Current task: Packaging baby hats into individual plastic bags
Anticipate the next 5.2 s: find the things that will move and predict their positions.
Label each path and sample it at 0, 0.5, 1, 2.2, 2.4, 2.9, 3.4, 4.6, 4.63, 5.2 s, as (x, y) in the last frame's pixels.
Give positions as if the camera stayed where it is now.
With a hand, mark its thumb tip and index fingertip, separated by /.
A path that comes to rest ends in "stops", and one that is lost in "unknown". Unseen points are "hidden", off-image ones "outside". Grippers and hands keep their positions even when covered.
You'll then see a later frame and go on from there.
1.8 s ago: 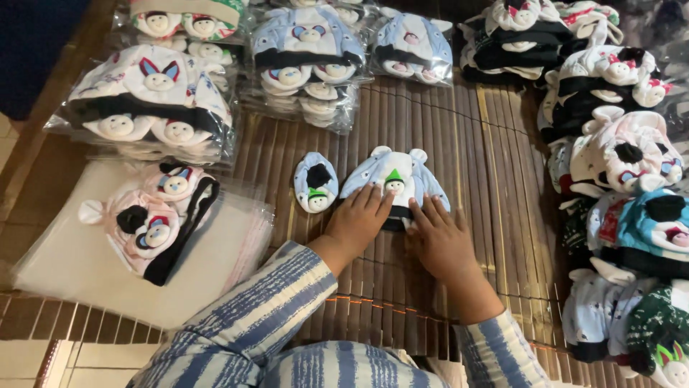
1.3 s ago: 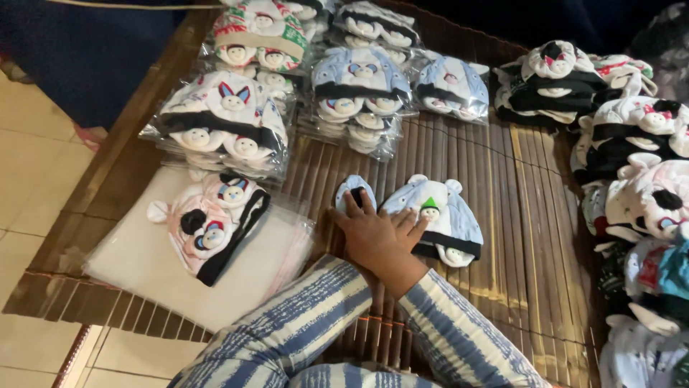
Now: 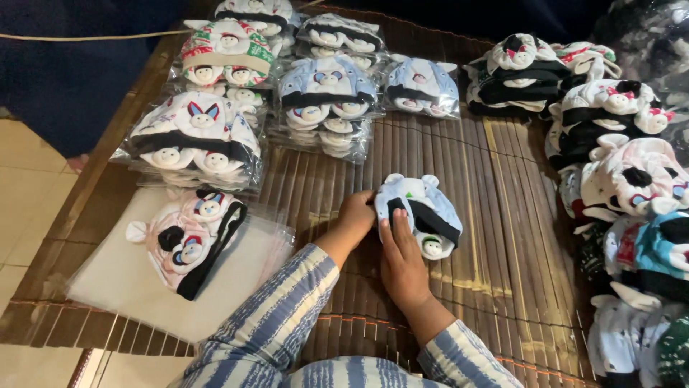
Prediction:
light blue baby hat with ears and green-capped face: (419, 210) (419, 206) (412, 207) (412, 206) (412, 206) (404, 214) stops
clear plastic bag: hidden hidden (188, 268) (188, 268) (188, 268) (188, 268) (194, 277) (329, 271) (342, 266) (337, 241)
left hand: (385, 205)/(389, 198) (387, 206)/(394, 193) (378, 218)/(392, 206) (370, 226)/(388, 205) (375, 226)/(394, 208) (328, 248)/(338, 223) (246, 285)/(240, 272) (253, 271)/(245, 243) (254, 271)/(246, 244) (327, 271)/(331, 238)
right hand: (390, 242)/(385, 216) (380, 249)/(377, 224) (369, 256)/(374, 235) (435, 245)/(431, 216) (426, 251)/(420, 221) (382, 255)/(380, 230) (295, 294)/(290, 279) (388, 247)/(386, 242) (401, 247)/(398, 241) (381, 274)/(375, 273)

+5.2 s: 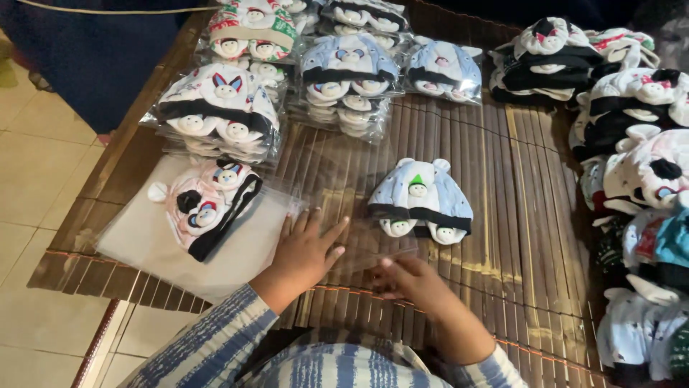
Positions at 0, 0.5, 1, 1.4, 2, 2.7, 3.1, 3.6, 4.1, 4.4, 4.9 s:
light blue baby hat with ears and green-capped face: (420, 197) (418, 195) (418, 196) (467, 213) (472, 213) (469, 192) (469, 195) (483, 211) (511, 213) (536, 229) (541, 255)
light blue baby bootie: (397, 226) (397, 226) (395, 226) (445, 245) (447, 246) hidden hidden hidden hidden hidden hidden
clear plastic bag: (350, 221) (344, 209) (343, 206) (345, 198) (358, 197) (358, 197) (358, 197) (350, 213) (401, 215) (422, 221) (440, 187)
left hand: (340, 251)/(344, 220) (326, 256)/(334, 231) (361, 257)/(346, 228) (372, 239)/(355, 216) (440, 216)/(422, 199) (463, 211)/(461, 201) (452, 235)/(454, 214) (334, 280)/(340, 249) (390, 259)/(388, 249) (405, 253)/(415, 244) (433, 224)/(439, 222)
right hand: (393, 257)/(387, 258) (444, 206)/(474, 216) (450, 213)/(471, 210) (502, 222)/(521, 213) (489, 233)/(516, 224) (459, 223)/(481, 196) (461, 225)/(480, 201) (496, 229)/(518, 205) (524, 231)/(551, 210) (547, 251)/(577, 232) (567, 297)/(590, 263)

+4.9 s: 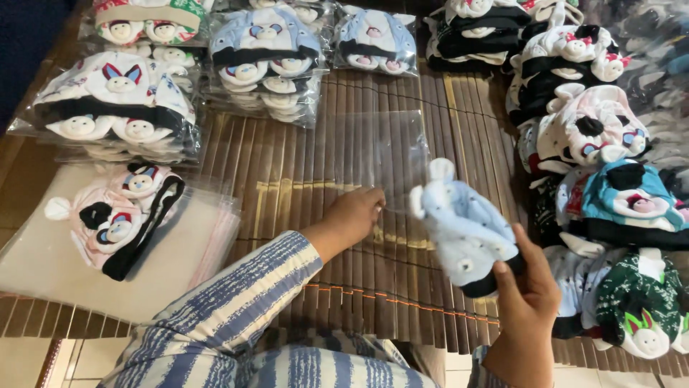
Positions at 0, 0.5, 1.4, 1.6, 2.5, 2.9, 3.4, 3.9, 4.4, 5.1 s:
light blue baby hat with ears and green-capped face: (469, 232) (435, 243) (408, 199) (405, 194) (395, 189) (392, 178) (384, 175) (388, 172) stops
clear plastic bag: (375, 170) (375, 171) (396, 187) (398, 195) (395, 200) (394, 197) (389, 199) (393, 196) (391, 200) (389, 207)
left hand: (373, 209)/(379, 206) (389, 207)/(398, 190) (438, 253)/(447, 228) (441, 265)/(453, 238) (424, 260)/(435, 237) (424, 259)/(431, 242) (385, 278)/(397, 222) (352, 194)/(346, 198) (345, 196)/(342, 196) (389, 182)/(389, 144)
right hand: (496, 269)/(515, 234) (461, 269)/(469, 238) (443, 255)/(436, 239) (438, 248)/(437, 228) (384, 235)/(385, 213) (369, 227)/(373, 195) (433, 299)/(418, 287) (447, 206)/(442, 212) (444, 217)/(443, 220) (397, 172)/(399, 147)

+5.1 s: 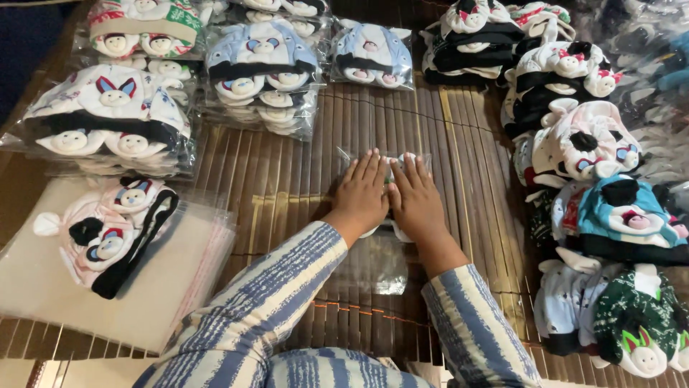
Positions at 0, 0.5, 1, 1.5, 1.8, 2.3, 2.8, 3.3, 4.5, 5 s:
light blue baby hat with ears and green-capped face: (389, 185) (389, 185) (389, 185) (388, 196) (386, 194) (385, 195) (385, 197) (387, 195) (380, 197) (382, 199)
clear plastic bag: (385, 223) (385, 223) (385, 223) (388, 222) (386, 220) (385, 223) (384, 222) (385, 220) (381, 203) (382, 205)
left hand: (384, 195)/(383, 157) (383, 197)/(381, 159) (377, 189)/(372, 153) (336, 208)/(330, 202) (334, 233)/(334, 229) (332, 230)/(330, 231) (334, 237)/(334, 234) (340, 240)/(335, 233) (328, 236)/(330, 231) (324, 250)/(330, 236)
right hand: (391, 186)/(393, 161) (389, 187)/(389, 161) (387, 185)/(392, 160) (445, 228)/(446, 228) (436, 246)/(436, 245) (438, 248)/(437, 250) (433, 256)/(434, 253) (434, 253)/(432, 247) (428, 255)/(430, 246) (430, 255)/(431, 253)

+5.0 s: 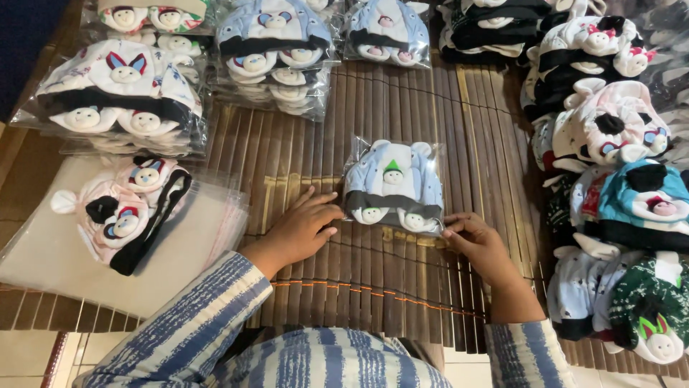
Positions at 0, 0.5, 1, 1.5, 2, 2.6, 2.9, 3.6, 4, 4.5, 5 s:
left hand: (336, 230)/(342, 216) (336, 224)/(343, 206) (402, 174)/(402, 142) (398, 185)/(404, 147) (396, 184)/(400, 149) (396, 184)/(400, 150) (395, 183)/(399, 151) (396, 183)/(396, 151) (394, 178)/(383, 143) (392, 178)/(375, 143) (383, 164)/(383, 139)
right hand: (441, 237)/(442, 236) (446, 247)/(448, 243) (410, 169)/(417, 144) (405, 178)/(409, 151) (403, 179)/(406, 152) (403, 178)/(406, 153) (402, 178)/(404, 155) (401, 179)/(403, 157) (399, 180)/(404, 155) (397, 182)/(404, 155) (400, 172)/(410, 147)

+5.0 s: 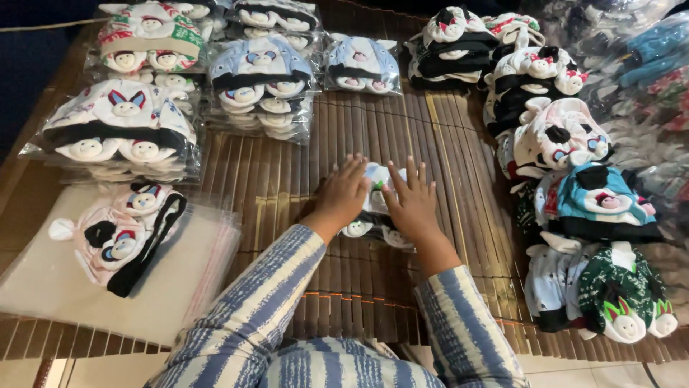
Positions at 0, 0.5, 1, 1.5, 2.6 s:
left hand: (366, 180)/(366, 157) (372, 195)/(363, 169) (360, 181)/(354, 159) (329, 205)/(320, 215) (342, 197)/(340, 197)
right hand: (383, 186)/(390, 164) (374, 199)/(377, 173) (371, 197)/(382, 170) (365, 244)/(358, 209) (443, 232)/(434, 234)

